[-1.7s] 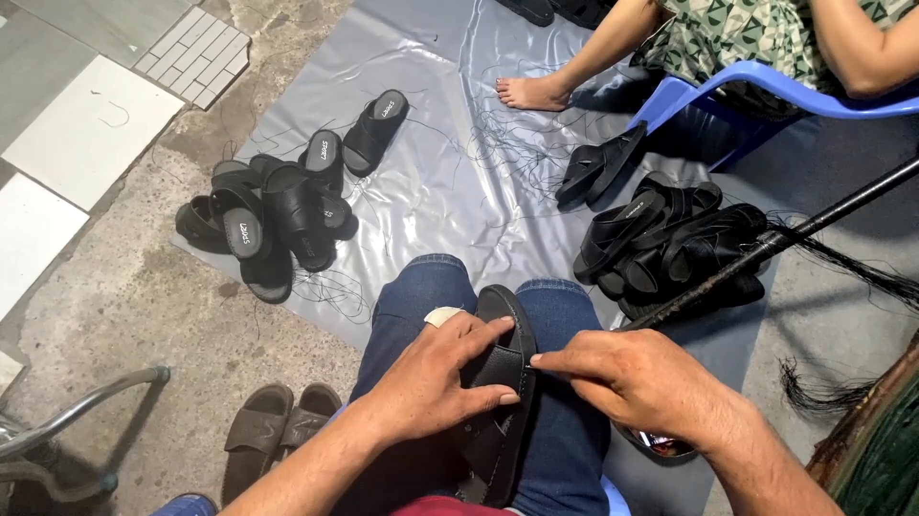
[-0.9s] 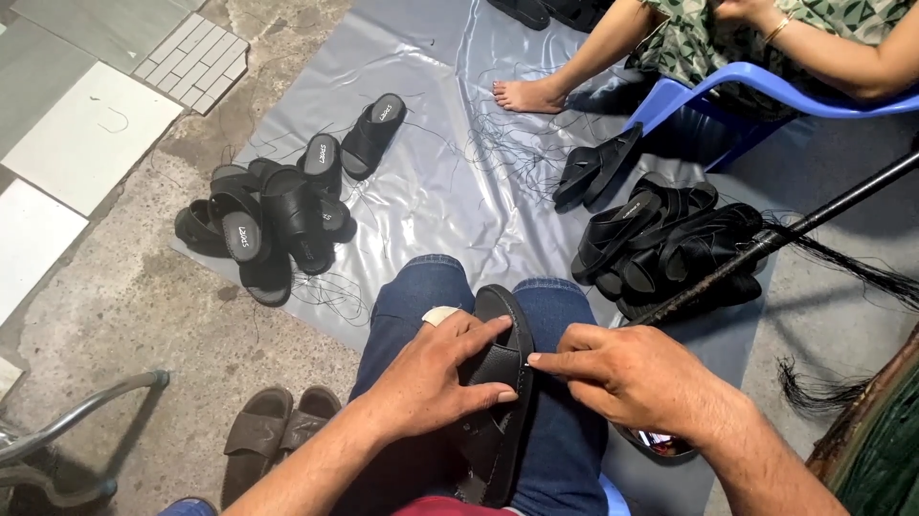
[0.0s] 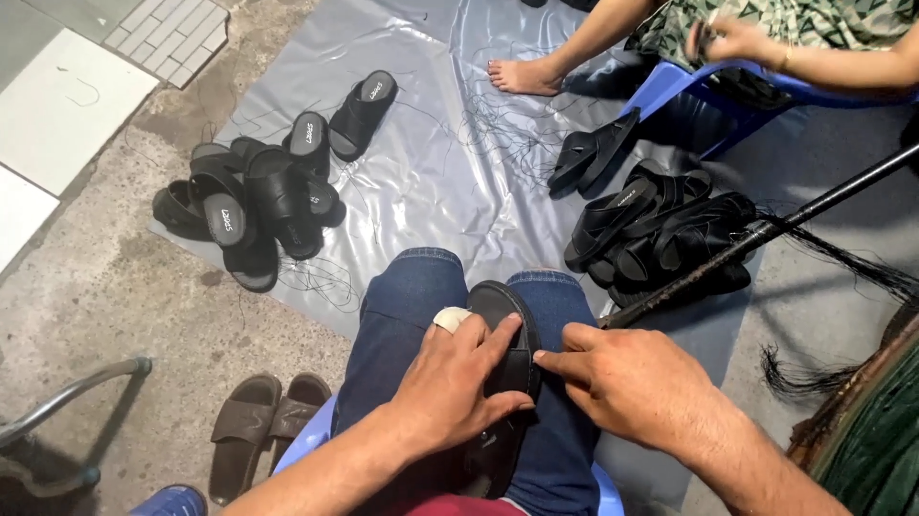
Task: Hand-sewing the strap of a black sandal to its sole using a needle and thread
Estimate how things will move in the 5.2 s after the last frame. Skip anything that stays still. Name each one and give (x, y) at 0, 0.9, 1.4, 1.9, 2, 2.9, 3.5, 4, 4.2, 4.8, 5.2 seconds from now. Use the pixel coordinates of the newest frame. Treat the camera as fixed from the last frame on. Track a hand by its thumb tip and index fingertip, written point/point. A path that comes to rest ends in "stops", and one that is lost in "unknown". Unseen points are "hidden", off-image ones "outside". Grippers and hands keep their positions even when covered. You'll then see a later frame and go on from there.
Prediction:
black cross-strap sandal: (500, 387) (498, 395) (509, 378) (520, 409) (521, 419) (502, 424) (504, 419) (515, 402) (511, 388) (523, 362) (532, 371)
brass-collared sewing awl: (537, 360) (531, 368) hidden hidden hidden (602, 485) (602, 481) (583, 448) (571, 430) (573, 402) (572, 393)
left hand: (524, 402)/(512, 318) (525, 414)/(514, 328) (531, 402)/(531, 325) (524, 450)/(543, 396) (525, 460)/(542, 408) (531, 490)/(534, 486) (534, 486)/(532, 487) (497, 438)/(512, 434) (491, 406)/(495, 397) (496, 362)/(515, 344) (538, 367)/(535, 372)
right hand: (574, 384)/(548, 361) (560, 385)/(539, 368) (565, 388)/(552, 364) (563, 451)/(562, 433) (564, 464)/(563, 445) (574, 489)/(577, 473) (575, 484)/(575, 471) (561, 455)/(564, 435) (557, 436)/(548, 408) (552, 394)/(557, 369) (554, 391)/(558, 364)

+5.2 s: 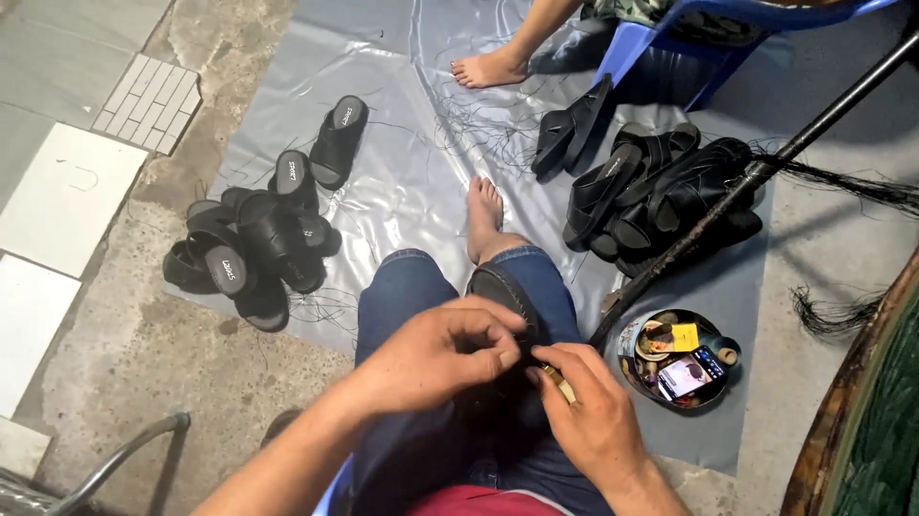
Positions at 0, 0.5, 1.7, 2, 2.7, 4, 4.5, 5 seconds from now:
black cross-strap sandal: (503, 365) (505, 343) (476, 346) (472, 345) (474, 346) (468, 346) (474, 341) (478, 346)
brass-collared sewing awl: (557, 380) (559, 379) (555, 348) (529, 364) (511, 352) (544, 337) (550, 341) (536, 347)
left hand: (506, 361)/(507, 366) (497, 344)/(491, 322) (447, 338)/(467, 293) (499, 365)/(491, 326) (472, 378)/(480, 365) (377, 278)/(412, 277) (428, 337)/(479, 313) (479, 363)/(470, 315)
right hand: (539, 380)/(538, 353) (537, 375)/(539, 351) (560, 358)/(532, 312) (543, 373)/(509, 323) (508, 352)/(514, 342) (521, 340)/(513, 331) (520, 346)/(513, 342) (510, 342)/(507, 337)

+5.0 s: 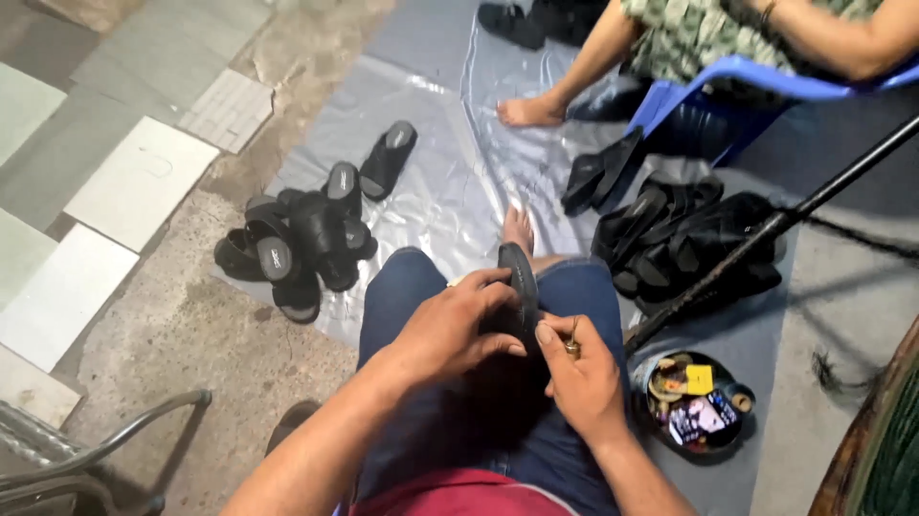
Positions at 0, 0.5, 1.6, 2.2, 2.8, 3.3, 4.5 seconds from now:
black cross-strap sandal: (514, 337) (511, 366) (505, 355) (517, 357) (522, 356) (520, 360) (573, 358)
brass-collared sewing awl: (570, 345) (570, 358) (562, 341) (556, 342) (548, 331) (550, 329) (593, 330)
left hand: (515, 351)/(512, 305) (517, 360)/(505, 313) (488, 343)/(492, 290) (526, 371)/(516, 322) (538, 359)/(521, 324) (537, 358)/(524, 323) (461, 344)/(468, 331)
right hand: (546, 337)/(542, 333) (541, 354)/(542, 346) (602, 370)/(559, 338) (596, 360)/(556, 341) (584, 357)/(563, 335) (579, 353)/(562, 335) (596, 352)/(601, 339)

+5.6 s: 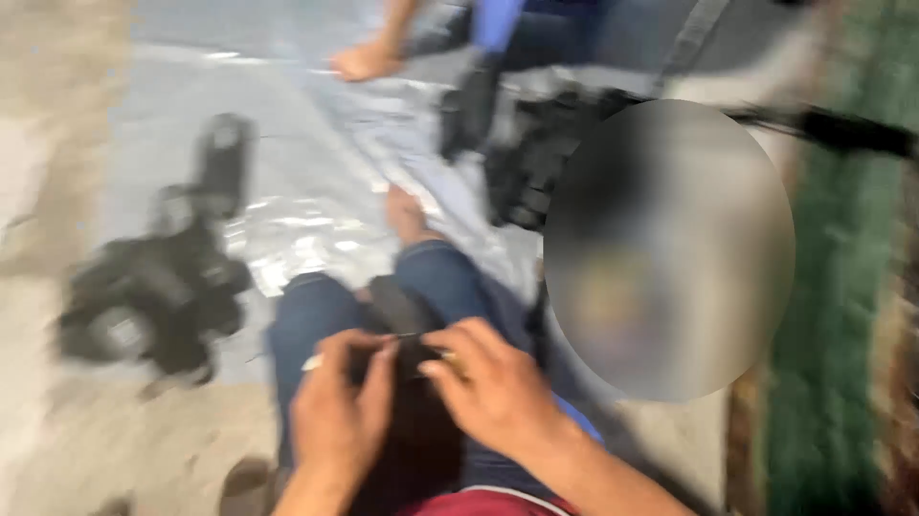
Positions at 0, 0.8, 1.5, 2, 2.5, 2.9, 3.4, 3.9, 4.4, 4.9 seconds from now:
black cross-strap sandal: (406, 373) (398, 372) (404, 368) (390, 384) (393, 386) (393, 379) (392, 387) (382, 383) (387, 377) (383, 390)
brass-collared sewing awl: (445, 355) (453, 364) (437, 347) (488, 334) (493, 354) (490, 333) (463, 332) (452, 342) (483, 341) (460, 341)
left hand: (388, 358)/(372, 346) (385, 366)/(390, 341) (380, 374)/(408, 305) (362, 380)/(390, 319) (385, 346)/(392, 341) (397, 386)/(400, 373) (398, 339)/(399, 339) (394, 371)/(403, 353) (391, 395)/(392, 377) (347, 383)/(345, 336)
right hand: (434, 370)/(433, 345) (433, 363)/(424, 337) (458, 366)/(432, 339) (499, 343)/(453, 312) (460, 392)/(443, 289) (452, 333)/(458, 349) (428, 343)/(396, 306) (415, 356)/(432, 361) (448, 363)/(447, 370) (453, 357)/(431, 319)

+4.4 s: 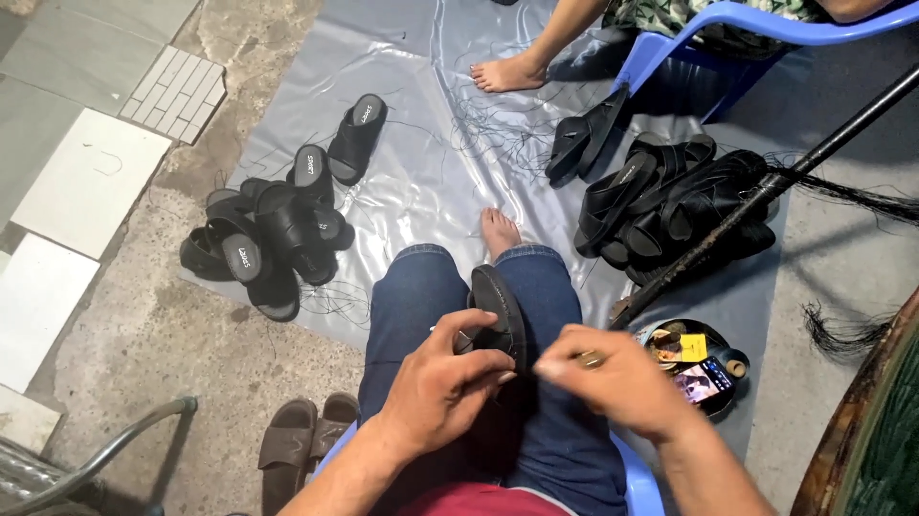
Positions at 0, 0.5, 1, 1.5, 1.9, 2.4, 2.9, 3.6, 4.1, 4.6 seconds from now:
black cross-strap sandal: (497, 365) (489, 377) (483, 380) (482, 381) (484, 380) (479, 380) (492, 379) stops
brass-collared sewing awl: (589, 360) (569, 353) (549, 347) (567, 359) (568, 354) (634, 341) (526, 359) (523, 355) stops
left hand: (499, 383)/(506, 367) (464, 359)/(472, 317) (321, 230)/(352, 248) (460, 337)/(486, 318) (450, 326)/(483, 311) (242, 314)/(217, 323) (498, 395)/(483, 327) (499, 388)/(491, 319) (500, 387)/(493, 319) (513, 389)/(497, 319)
right hand: (549, 371)/(546, 377) (556, 367)/(544, 325) (522, 346)/(518, 343) (532, 360)/(529, 360) (534, 353)/(530, 349) (642, 361)/(630, 327) (567, 375)/(524, 357) (565, 370)/(522, 352) (566, 368)/(523, 352) (553, 373)/(531, 345)

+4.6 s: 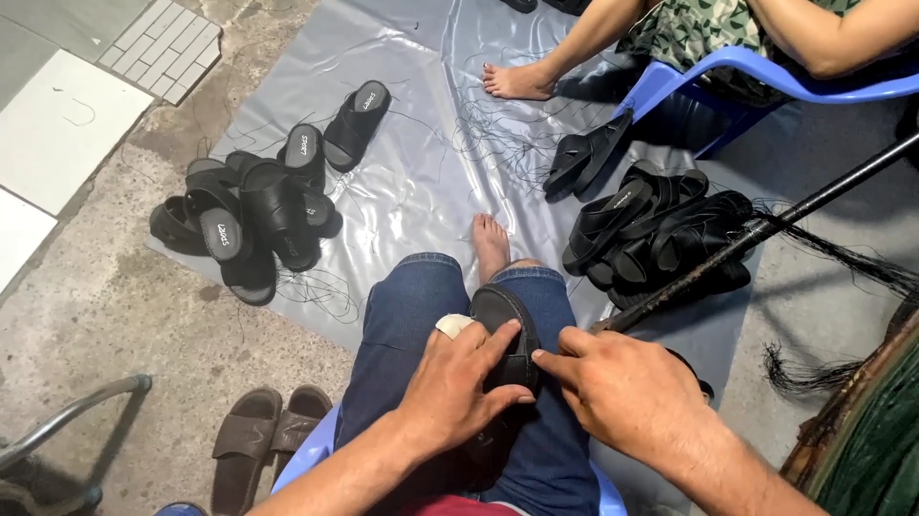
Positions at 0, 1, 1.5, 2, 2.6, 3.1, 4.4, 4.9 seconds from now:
brass-collared sewing awl: (536, 360) (534, 373) (537, 369) (547, 375) (540, 364) (552, 371) (605, 370) (593, 382)
left hand: (526, 398)/(515, 325) (528, 398)/(514, 331) (527, 399)/(517, 331) (453, 363)/(452, 361) (505, 389)/(522, 368) (497, 352)/(478, 327) (485, 344)/(517, 313) (527, 361)/(536, 355)
right hand: (567, 386)/(546, 355) (565, 395)/(538, 367) (550, 384)/(540, 364) (558, 383)/(544, 360) (548, 381)/(538, 354) (541, 377)/(540, 351) (617, 386)/(580, 346) (552, 393)/(570, 307)

